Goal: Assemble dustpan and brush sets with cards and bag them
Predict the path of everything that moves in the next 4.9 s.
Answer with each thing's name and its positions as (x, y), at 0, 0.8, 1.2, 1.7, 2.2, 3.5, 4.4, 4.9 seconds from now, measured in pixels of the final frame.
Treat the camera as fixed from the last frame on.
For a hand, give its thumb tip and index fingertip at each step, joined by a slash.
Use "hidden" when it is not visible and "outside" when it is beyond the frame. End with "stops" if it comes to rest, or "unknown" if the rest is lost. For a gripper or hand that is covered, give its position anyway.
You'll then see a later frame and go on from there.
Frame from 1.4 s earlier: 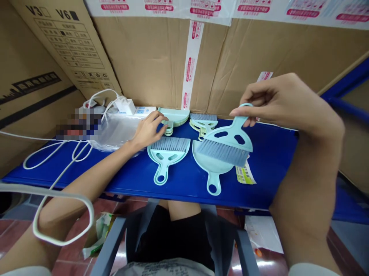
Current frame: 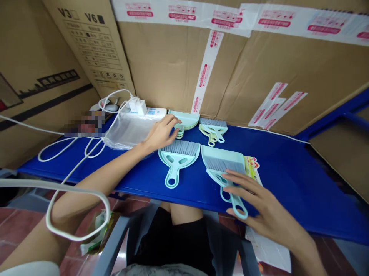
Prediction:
mint hand brush: (225, 173) (220, 164) (219, 166) (224, 167) stops
yellow-green label card: (252, 168) (252, 168) (252, 168) (252, 168) (252, 168) (254, 177) (260, 146) (222, 148)
left hand: (177, 128)/(181, 124) (177, 130)/(181, 125) (177, 130)/(181, 126) (178, 129)/(182, 126) (176, 128)/(180, 127) (181, 133)/(183, 134) (171, 167)/(178, 162) (184, 157)/(188, 154)
right hand: (229, 204)/(220, 190) (221, 199)/(215, 176) (220, 199)/(216, 175) (225, 158)/(221, 143) (206, 145)/(206, 138) (244, 159)/(246, 153) (263, 136)/(264, 137) (231, 146)/(235, 148)

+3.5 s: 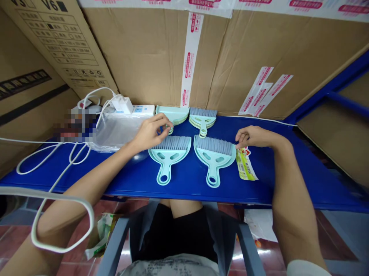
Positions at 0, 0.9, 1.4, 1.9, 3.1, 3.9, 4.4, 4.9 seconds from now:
yellow-green label card: (246, 164) (250, 133) (213, 140) (211, 144) (212, 149) stops
yellow-green label card: hidden (246, 165) (246, 165) (246, 165) (246, 165) (253, 136) (208, 147) (186, 147)
left hand: (171, 128)/(173, 129) (160, 163)/(168, 158) (174, 152)/(179, 149) (176, 153)/(180, 150) (176, 151)/(179, 149) (176, 143)/(178, 142) (177, 129)/(178, 131) (188, 155)/(193, 139)
right hand: (236, 148)/(239, 142) (253, 123)/(255, 124) (222, 137)/(227, 138) (214, 144)/(212, 141) (219, 145)/(217, 137) (257, 131)/(255, 134) (220, 138)/(220, 132) (199, 153)/(192, 144)

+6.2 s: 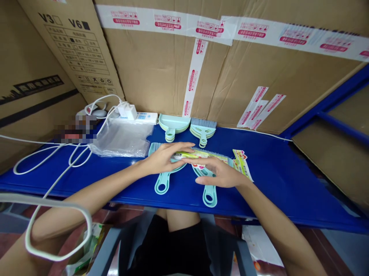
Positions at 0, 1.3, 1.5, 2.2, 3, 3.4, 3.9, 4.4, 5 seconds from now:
yellow-green label card: (190, 157) (174, 152) (174, 152) (174, 152) (174, 152) (174, 152) (174, 152) (174, 152) (167, 150)
stack of yellow-green label cards: (242, 166) (246, 176) stops
left hand: (187, 161)/(196, 144) (174, 155)/(178, 150) (173, 155)/(179, 151) (172, 154)/(178, 151) (173, 142)/(179, 142) (173, 141)/(179, 142) (172, 141)/(178, 142) (157, 126)/(162, 127) (160, 129)/(164, 130)
right hand: (196, 183)/(182, 160) (235, 153)/(233, 150) (236, 154)/(232, 152) (237, 165)/(234, 162) (241, 165)/(238, 161) (240, 165)/(239, 163) (220, 154)/(216, 148) (183, 177)/(177, 159) (178, 178)/(171, 146)

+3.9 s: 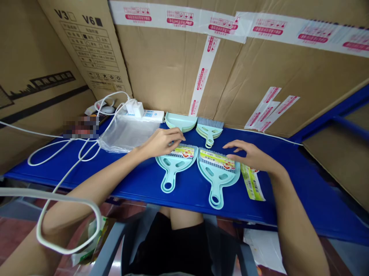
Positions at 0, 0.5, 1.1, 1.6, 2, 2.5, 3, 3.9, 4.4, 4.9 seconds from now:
mint dustpan and brush set: (175, 162) (175, 162) (175, 162) (175, 162) (175, 162) (177, 161) (172, 165) (195, 150) (199, 144) (197, 144)
yellow-green label card: (181, 152) (181, 152) (174, 149) (172, 150) (167, 150) (167, 150) (167, 150) (201, 137) (206, 134) (201, 135)
left hand: (179, 140)/(185, 142) (165, 125)/(169, 126) (168, 127)/(171, 129) (169, 129)/(173, 130) (169, 129)/(173, 130) (168, 128)/(173, 129) (164, 123)/(169, 123) (184, 131)/(188, 133) (191, 153)/(192, 145) (187, 152)/(187, 142)
right hand: (227, 155)/(224, 149) (190, 177)/(184, 159) (184, 177)/(178, 145) (185, 177)/(178, 150) (169, 193)/(171, 179) (166, 196)/(172, 195) (163, 213)/(166, 217) (171, 190)/(176, 195) (174, 176)/(176, 180) (167, 169)/(171, 168)

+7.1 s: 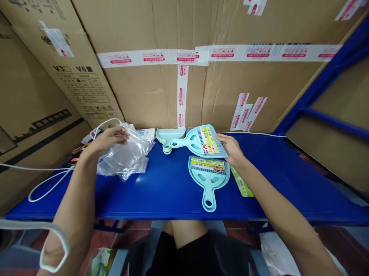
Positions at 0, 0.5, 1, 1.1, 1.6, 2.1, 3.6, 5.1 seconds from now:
mint dustpan and brush set: hidden hidden (199, 150) (198, 155) (196, 161) hidden (185, 149) (183, 150)
yellow-green label card: hidden hidden (208, 146) (206, 150) (203, 155) hidden (193, 148) (189, 152)
clear plastic bag: (128, 152) (154, 180) (155, 187) (157, 189) (159, 194) (159, 201) (177, 152) (183, 154)
left hand: (129, 138)/(129, 137) (163, 166)/(171, 157) (165, 166)/(166, 164) (164, 167)/(164, 166) (170, 168)/(169, 166) (175, 168)/(175, 168) (162, 139)/(168, 141) (158, 140)/(164, 141)

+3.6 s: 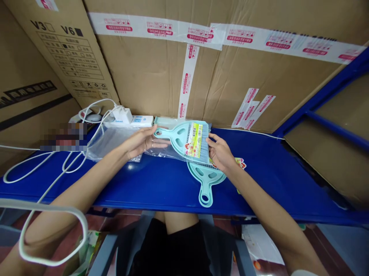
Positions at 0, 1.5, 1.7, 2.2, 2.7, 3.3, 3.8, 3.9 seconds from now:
mint dustpan and brush set: (186, 140) (183, 142) (182, 141) (185, 140) (187, 137) (208, 128) (235, 133) (230, 135)
yellow-green label card: (195, 140) (190, 144) (188, 143) (193, 143) (196, 139) (219, 129) (235, 126) (227, 127)
clear plastic bag: (179, 143) (185, 146) (190, 145) (191, 144) (194, 140) (217, 128) (234, 129) (228, 130)
left hand: (162, 127)/(168, 130) (157, 128)/(164, 129) (156, 127)/(163, 129) (160, 128)/(165, 128) (161, 129)/(167, 129) (164, 128)/(172, 128) (167, 136)/(170, 134) (167, 137)/(170, 135)
right hand: (202, 137)/(204, 134) (211, 134)/(211, 131) (217, 126)/(214, 132) (198, 141)/(201, 137) (207, 136)/(207, 134) (226, 124)/(227, 122) (240, 124)/(233, 121) (233, 127)/(226, 125)

